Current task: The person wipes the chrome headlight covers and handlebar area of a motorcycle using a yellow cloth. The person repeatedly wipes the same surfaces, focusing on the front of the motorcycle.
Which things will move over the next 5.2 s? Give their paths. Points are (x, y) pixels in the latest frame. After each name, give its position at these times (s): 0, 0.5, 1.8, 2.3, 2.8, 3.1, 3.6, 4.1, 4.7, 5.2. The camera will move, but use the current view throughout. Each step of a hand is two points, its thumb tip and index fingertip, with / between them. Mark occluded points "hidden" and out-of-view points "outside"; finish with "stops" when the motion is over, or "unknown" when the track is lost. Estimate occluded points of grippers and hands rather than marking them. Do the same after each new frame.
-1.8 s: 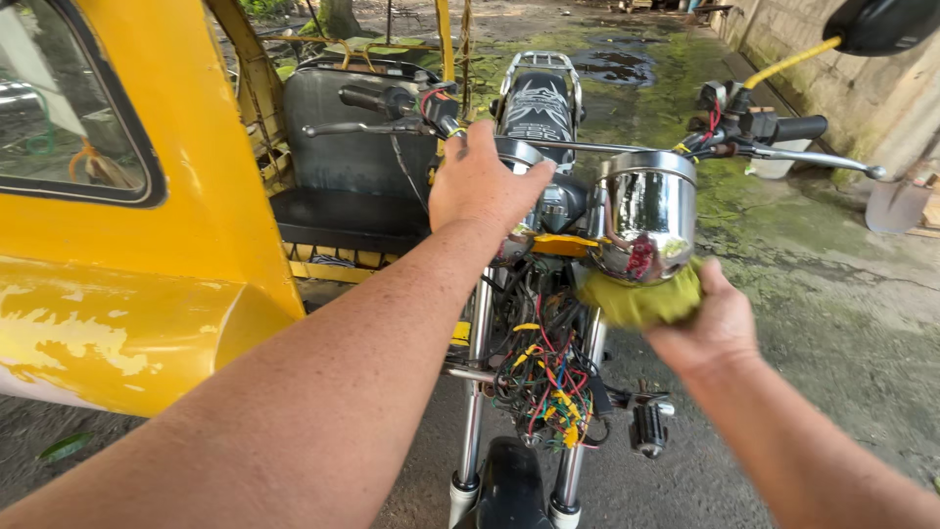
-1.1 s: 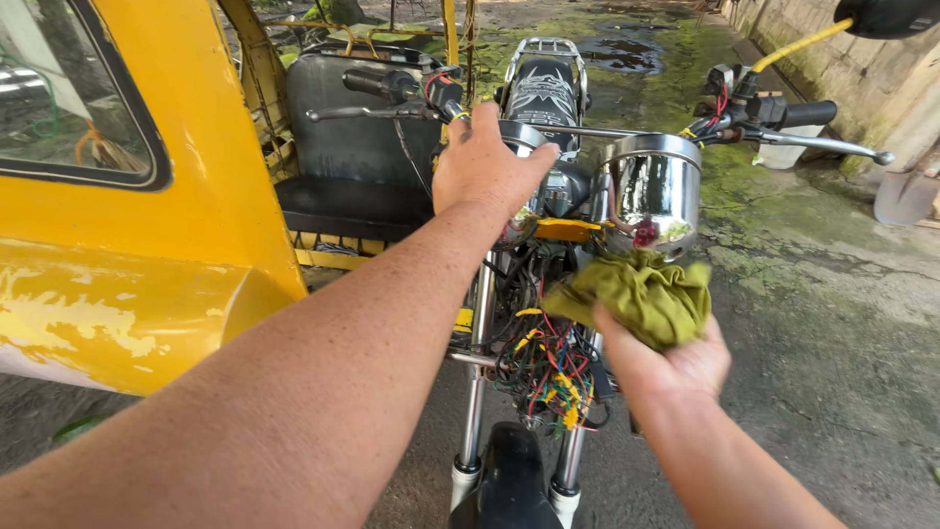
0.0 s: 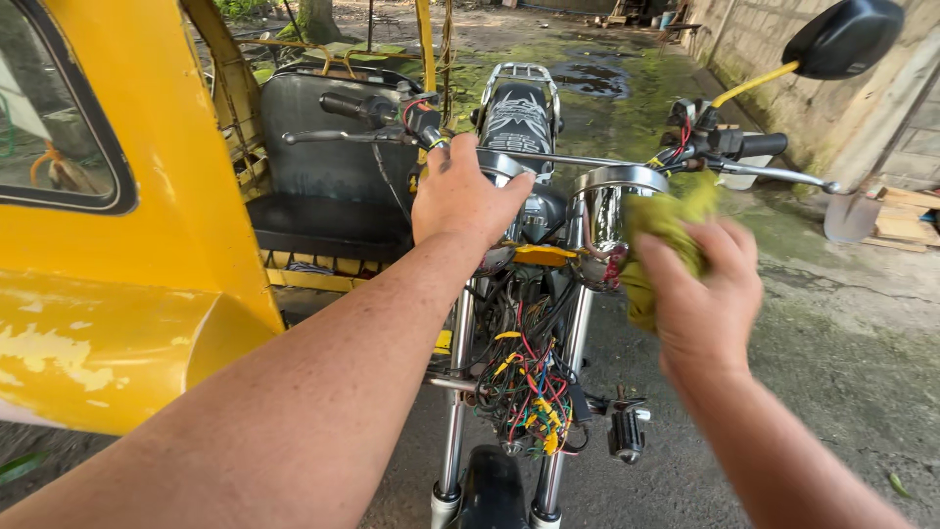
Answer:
yellow-green cloth: (661, 235) (671, 183) (645, 220) (588, 295) (621, 291) (649, 219) (645, 189) (609, 169) (511, 69) (491, 162)
left hand: (531, 181)/(469, 137) (527, 183)/(452, 119) (531, 185)/(464, 138) (539, 188)/(474, 142) (533, 189)/(470, 145) (524, 171)/(471, 145) (516, 160)/(469, 142) (518, 159)/(481, 140) (540, 81)/(498, 26) (533, 229)/(521, 177)
right hand: (647, 238)/(665, 225) (612, 166)/(605, 183) (634, 245)/(642, 217) (626, 276)/(597, 255) (650, 263)/(630, 246) (643, 220)/(657, 206) (590, 155)/(607, 163) (598, 211)/(595, 193) (598, 67)/(606, 55) (563, 205)/(569, 159)

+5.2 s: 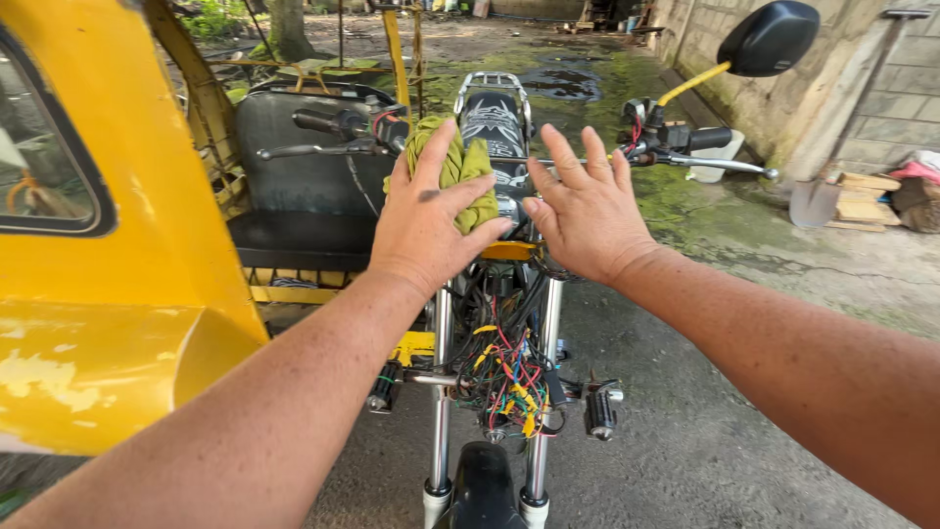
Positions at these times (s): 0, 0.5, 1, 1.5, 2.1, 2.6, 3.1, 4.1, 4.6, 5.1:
yellow-green cloth: (455, 169) (401, 215) (431, 278) (438, 268) (420, 181) (407, 150) (398, 160) (443, 160) (398, 236) (446, 277)
left hand: (500, 231)/(485, 182) (405, 158)/(410, 171) (371, 225)/(405, 226) (376, 225)/(397, 226) (494, 165)/(456, 164) (484, 168)/(451, 177) (476, 166)/(450, 178) (474, 221)/(475, 185) (404, 162)/(423, 179) (406, 245)/(433, 223)

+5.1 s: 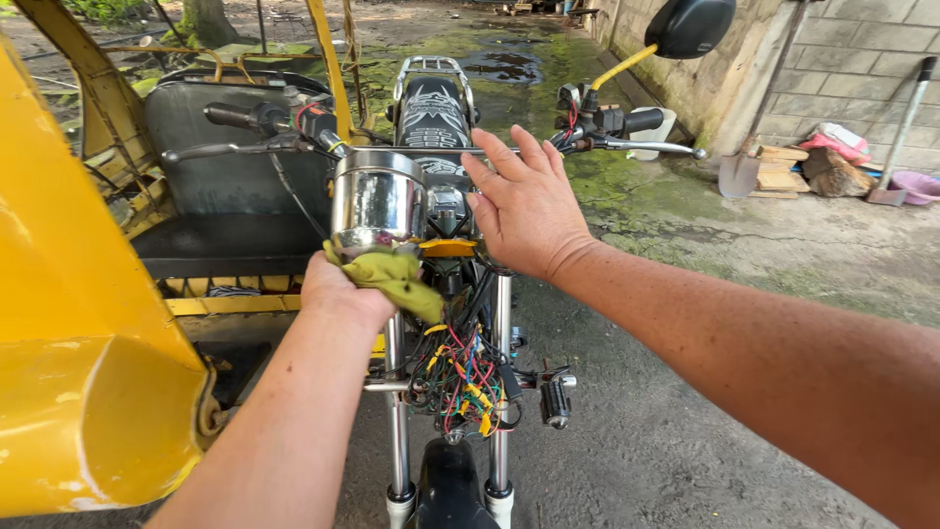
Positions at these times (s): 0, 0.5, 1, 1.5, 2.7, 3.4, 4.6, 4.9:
yellow-green cloth: (388, 276) (368, 274) (374, 140) (366, 303) (427, 306) (466, 331) (490, 343) (484, 346)
bundle of multicolored wires: (458, 376) (458, 376) (458, 376) (458, 376) (458, 376) (451, 444) (471, 433) (451, 383)
left hand: (340, 245)/(368, 219) (304, 223)/(320, 224) (410, 138)/(393, 140) (321, 255)/(346, 258) (466, 347)/(446, 306) (448, 306)/(468, 318) (458, 307)/(478, 325) (478, 405)/(418, 345)
right hand: (474, 201)/(467, 159) (479, 201)/(470, 156) (478, 201)/(471, 157) (485, 194)/(476, 151) (508, 204)/(519, 154) (462, 353)/(477, 319) (481, 327)/(473, 308) (482, 351)/(483, 320)

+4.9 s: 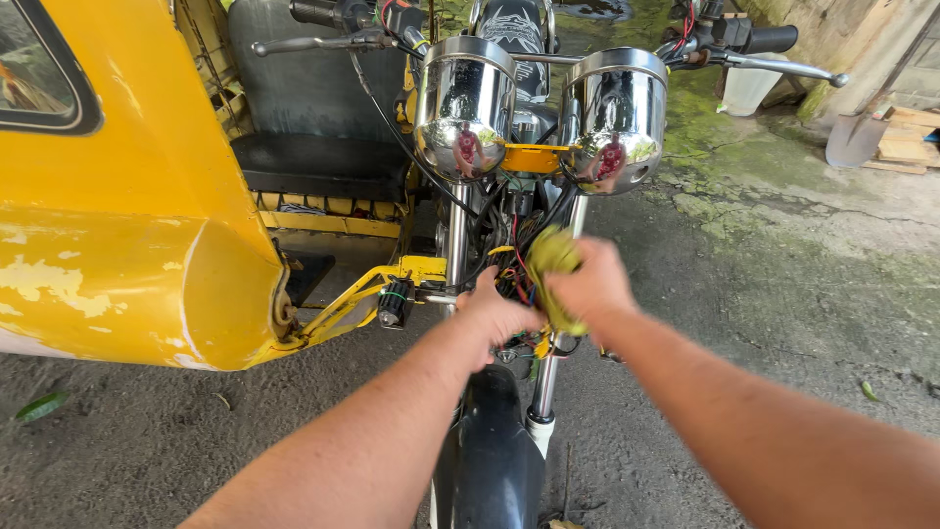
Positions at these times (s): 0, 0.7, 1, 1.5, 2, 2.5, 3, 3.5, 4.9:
yellow-green cloth: (555, 272) (559, 302) (586, 283) (573, 271) (483, 274) (540, 271) (560, 280) (560, 279) (527, 359)
bundle of multicolored wires: (519, 301) (528, 324) (522, 301) (531, 316) (542, 319) (544, 342) (542, 324) (538, 318) (536, 292)
left hand: (543, 325)/(487, 265) (524, 320)/(513, 274) (510, 289)/(507, 272) (518, 311)/(518, 271) (529, 333)/(522, 297) (537, 314)/(525, 291) (536, 290)/(532, 283) (528, 292)/(521, 284) (524, 293)/(511, 262)
right hand: (553, 276)/(557, 247) (561, 314)/(535, 281) (579, 265)/(583, 231) (567, 265)/(570, 225) (507, 285)/(466, 261) (552, 301)/(527, 257) (567, 291)/(554, 256) (563, 293)/(555, 256) (551, 332)/(529, 318)

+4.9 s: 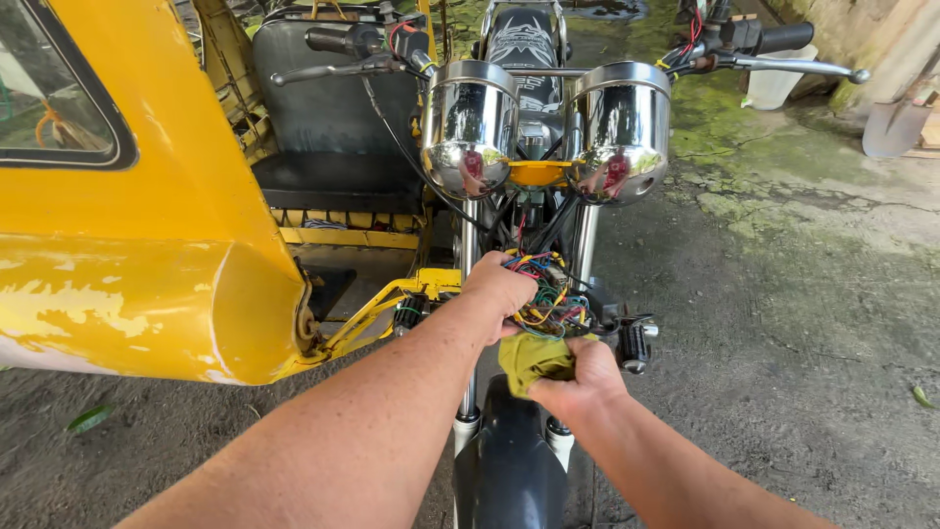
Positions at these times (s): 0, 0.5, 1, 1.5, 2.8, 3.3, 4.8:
yellow-green cloth: (538, 360) (633, 305) (591, 276) (578, 253) (597, 245) (593, 232) (604, 262)
bundle of multicolored wires: (545, 294) (542, 299) (538, 303) (543, 310) (539, 316) (516, 304) (511, 298)
left hand: (533, 294)/(521, 264) (530, 301)/(524, 258) (526, 297)/(525, 262) (530, 315)/(531, 269) (523, 321)/(539, 276) (508, 294)/(523, 266) (497, 289)/(518, 263)
right hand: (562, 333)/(539, 320) (641, 289)/(633, 256) (588, 259)/(573, 234) (569, 235)/(597, 210) (603, 229)/(613, 198) (606, 272)/(576, 234) (591, 260)/(586, 211)

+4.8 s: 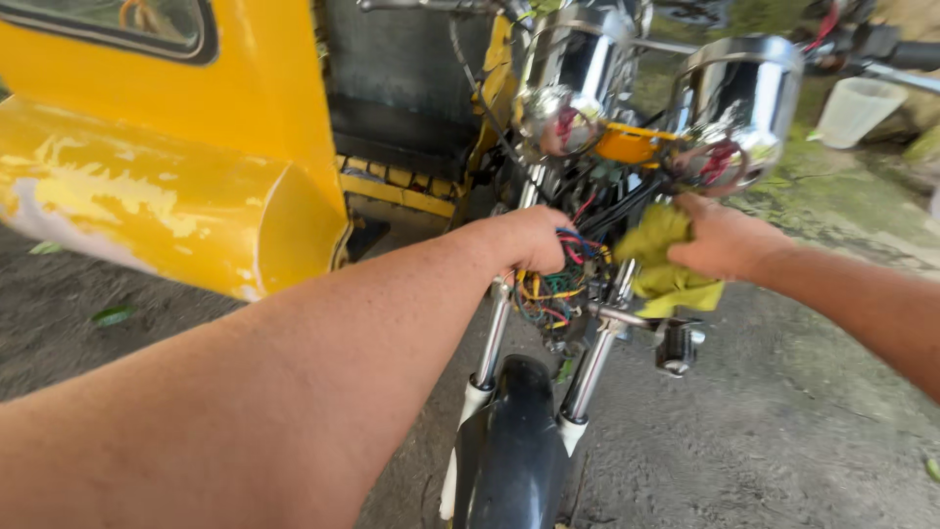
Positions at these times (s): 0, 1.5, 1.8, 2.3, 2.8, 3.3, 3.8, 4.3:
yellow-green cloth: (664, 262) (632, 268) (626, 259) (629, 281) (627, 299) (630, 307) (628, 306) (631, 298)
right hand: (652, 257)/(653, 206) (649, 250)/(649, 243) (639, 243)/(651, 239) (624, 283)/(626, 249) (635, 298)/(624, 287) (645, 289)/(637, 284) (645, 296)/(642, 291) (659, 291)/(624, 271)

